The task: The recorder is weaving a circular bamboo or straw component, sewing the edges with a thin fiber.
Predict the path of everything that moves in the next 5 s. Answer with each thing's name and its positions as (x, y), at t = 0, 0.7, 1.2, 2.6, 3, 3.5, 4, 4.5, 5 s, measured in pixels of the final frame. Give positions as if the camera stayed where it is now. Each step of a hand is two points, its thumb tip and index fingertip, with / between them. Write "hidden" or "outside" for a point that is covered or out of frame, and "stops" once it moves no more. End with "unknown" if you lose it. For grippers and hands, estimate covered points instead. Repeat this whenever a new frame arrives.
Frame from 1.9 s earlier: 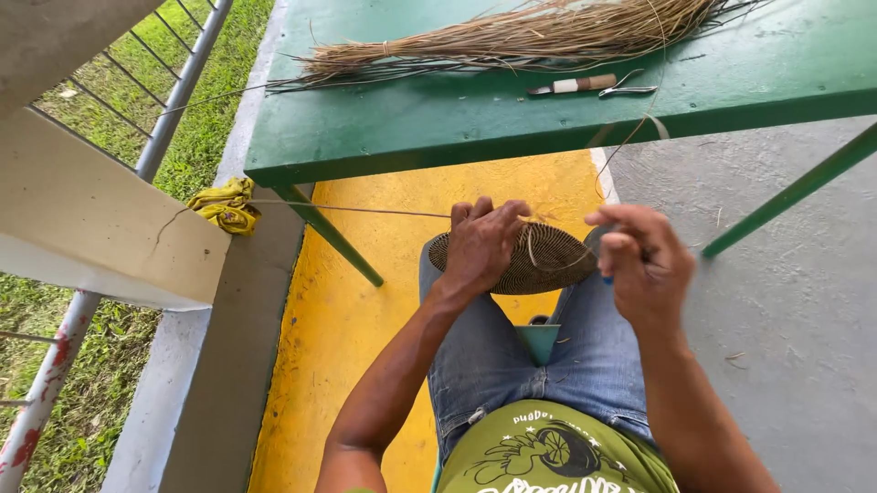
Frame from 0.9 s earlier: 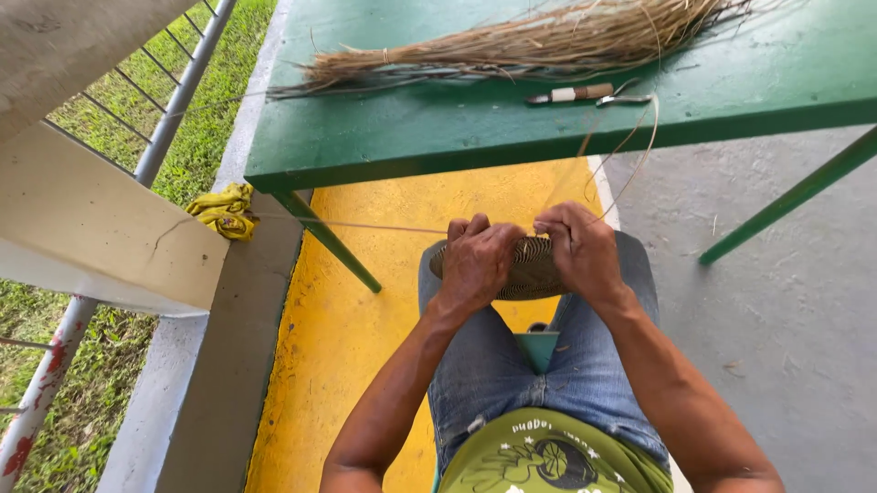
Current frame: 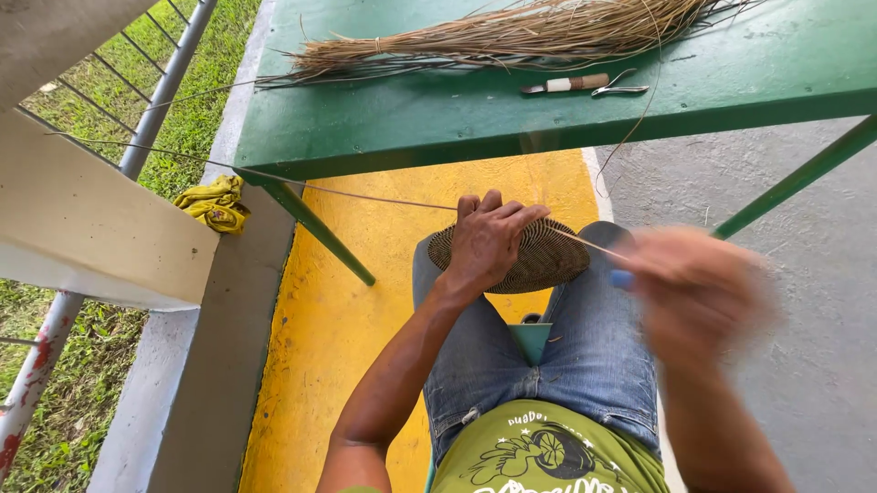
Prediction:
blue-handled awl: (625, 279) hidden hidden hidden hidden hidden hidden (583, 220) (644, 271)
thin pale sewing fiber: (589, 244) (549, 284) (574, 297) (565, 260) (562, 171) (604, 139) (581, 101) (562, 116) (537, 127)
left hand: (524, 227)/(545, 210) (529, 241)/(548, 223) (518, 234)/(529, 215) (528, 236)/(532, 225) (527, 236)/(544, 223) (527, 229)/(544, 216) (531, 237)/(541, 221) (523, 248)/(549, 231) (527, 236)/(544, 215)
right hand: (628, 255)/(635, 255) (551, 205)/(549, 197) (549, 209)/(552, 203) (553, 222)/(560, 221) (546, 204)/(546, 203) (567, 241)/(565, 241) (553, 237)/(547, 233) (582, 145)/(575, 152) (534, 235)/(539, 228)

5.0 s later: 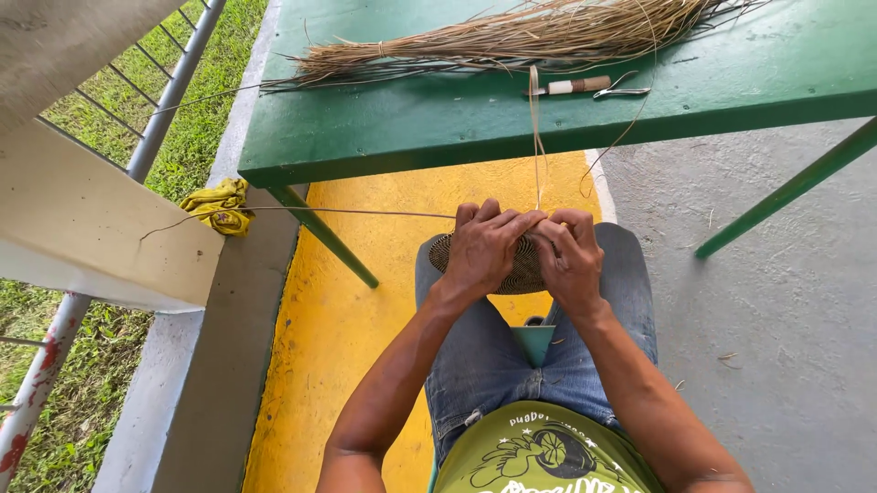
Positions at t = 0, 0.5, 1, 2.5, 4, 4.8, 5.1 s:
blue-handled awl: (642, 266) (752, 355) hidden hidden (545, 327) (544, 316) (545, 327)
thin pale sewing fiber: (536, 123) (640, 376) (587, 297) (548, 271) (603, 271) (627, 311) (643, 310)
left hand: (526, 233)/(542, 212) (527, 231)/(547, 216) (523, 250)/(545, 227) (519, 246)/(520, 234) (515, 221)/(505, 214) (521, 250)/(512, 239) (527, 263)/(519, 250)
right hand: (533, 232)/(537, 225) (648, 263)/(642, 254) (544, 213)/(540, 208) (539, 229)/(536, 235) (535, 332)/(529, 295) (540, 282)/(533, 262) (540, 289)/(535, 268)

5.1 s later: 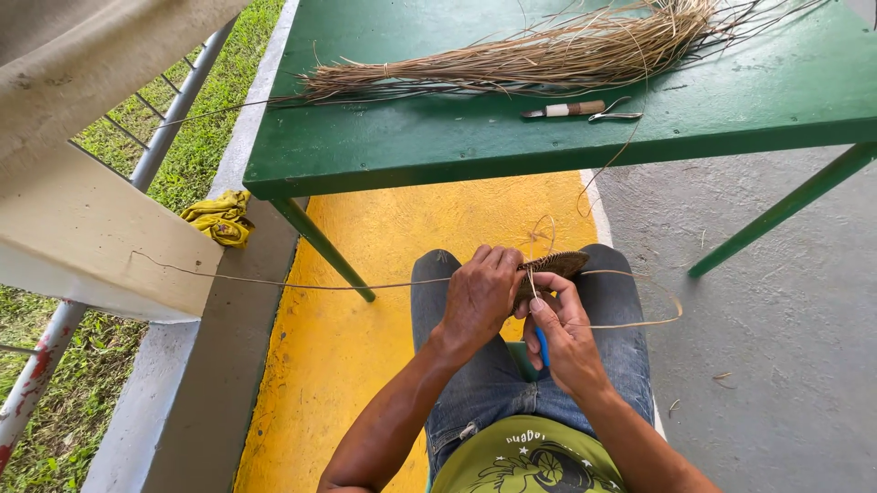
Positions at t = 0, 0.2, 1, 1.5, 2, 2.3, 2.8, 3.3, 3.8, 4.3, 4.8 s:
round woven straw disc: (521, 281) (525, 286) (523, 299) (523, 296) (523, 297) (522, 297) (525, 287) (514, 282) (513, 287) (507, 290) (518, 287)
blue-handled awl: (541, 340) (546, 347) (556, 359) (554, 356) (555, 358) (553, 361) (553, 346) (549, 345) hidden hidden hidden
thin pale sewing fiber: (637, 323) (643, 343) (638, 292) (636, 294) (638, 308) (638, 306) (635, 278) (627, 268) (629, 322) (619, 382) (623, 369)
left hand: (524, 276)/(516, 263) (532, 281)/(521, 272) (531, 239)/(505, 173) (535, 81)/outside (539, 102)/(471, 13) (438, 90)/(377, 59) (518, 332)/(506, 297) (485, 291)/(488, 283) (481, 277)/(477, 272) (491, 291)/(481, 280) (514, 265)/(497, 252)
right hand: (537, 302)/(532, 281) (544, 309)/(535, 289) (551, 319)/(542, 304) (550, 317)/(541, 301) (549, 319)/(540, 304) (548, 319)/(540, 303) (547, 310)/(543, 295) (545, 307)/(539, 289) (561, 286)/(570, 265) (552, 287)/(555, 276) (564, 278)/(568, 275)

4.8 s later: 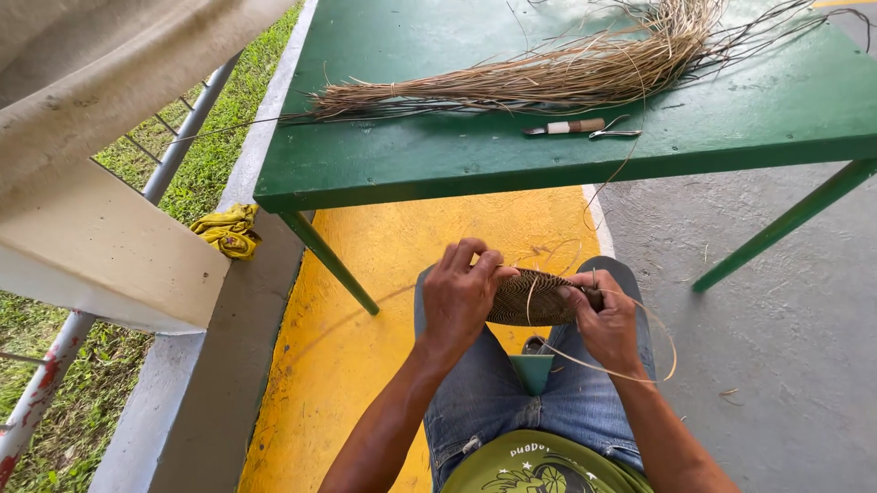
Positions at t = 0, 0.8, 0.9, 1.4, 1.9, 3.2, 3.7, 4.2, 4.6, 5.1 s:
blue-handled awl: hidden hidden hidden hidden (580, 242) (699, 305) (657, 285) (626, 272) (608, 263) (590, 263)
thin pale sewing fiber: (623, 377) (587, 399) (594, 393) (584, 415) (643, 332) (606, 273) (608, 316) (609, 352) (610, 375) (615, 368)
left hand: (516, 274)/(498, 261) (516, 276)/(505, 271) (517, 280)/(505, 276) (530, 268)/(530, 261) (529, 270)/(552, 259) (539, 252)/(561, 244) (537, 256)/(542, 249) (537, 260)/(535, 255) (533, 264)/(531, 251) (535, 267)/(531, 255)
right hand: (564, 288)/(569, 284) (540, 279)/(549, 276) (540, 276)/(551, 273) (549, 280)/(554, 270) (551, 247)/(556, 249) (639, 274)/(650, 280) unknown

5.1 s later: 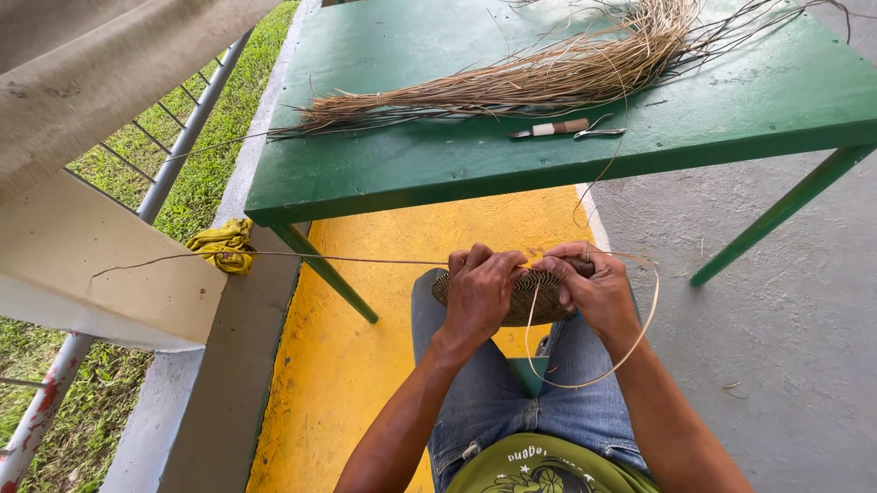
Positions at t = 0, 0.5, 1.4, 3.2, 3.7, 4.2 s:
round woven straw disc: (510, 294) (509, 294) (509, 292) (509, 288) (507, 270) (504, 290)
thin pale sewing fiber: (610, 370) (604, 330) (641, 161) (559, 289) (585, 335) (577, 327)
left hand: (526, 271)/(522, 259) (526, 273)/(523, 264) (530, 265)/(531, 259) (525, 246)/(541, 237) (505, 244)/(522, 232) (521, 255)/(525, 235)
right hand: (548, 262)/(546, 258) (549, 259)/(538, 267) (551, 280)/(549, 265) (629, 345)/(616, 338) outside (551, 238)/(549, 233)

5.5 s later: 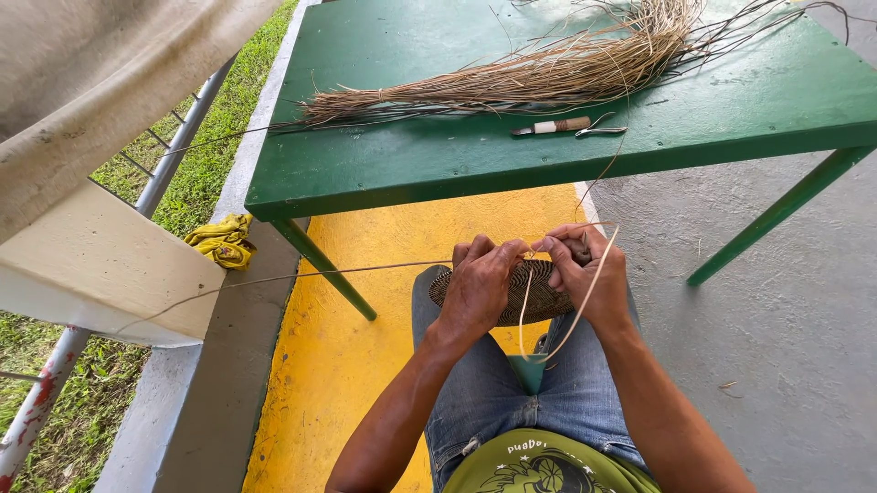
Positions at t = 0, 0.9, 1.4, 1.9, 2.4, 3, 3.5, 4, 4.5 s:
round woven straw disc: (504, 292) (511, 295) (511, 295) (512, 295) (512, 293) (516, 285) stops
blue-handled awl: (577, 251) (579, 308) (580, 308) (583, 310) (583, 310) (601, 267) (598, 227) (577, 267) hidden
thin pale sewing fiber: (575, 322) (628, 266) (608, 280) (659, 253) (597, 275) (667, 151) (553, 159) (550, 166) (547, 159)
left hand: (517, 267)/(527, 249) (522, 276)/(534, 260) (521, 280)/(530, 265) (528, 279)/(534, 266) (527, 277)/(533, 267) (542, 258)/(544, 252) (540, 249)/(561, 236) (548, 241)/(561, 227) (544, 245)/(559, 228)
right hand: (551, 241)/(553, 236) (551, 260)/(544, 269) (548, 265)/(540, 274) (551, 267)/(545, 273) (547, 265)/(544, 272) (571, 248)/(577, 244) (561, 224)/(563, 214) (556, 241)/(566, 236) (555, 248)/(563, 241)

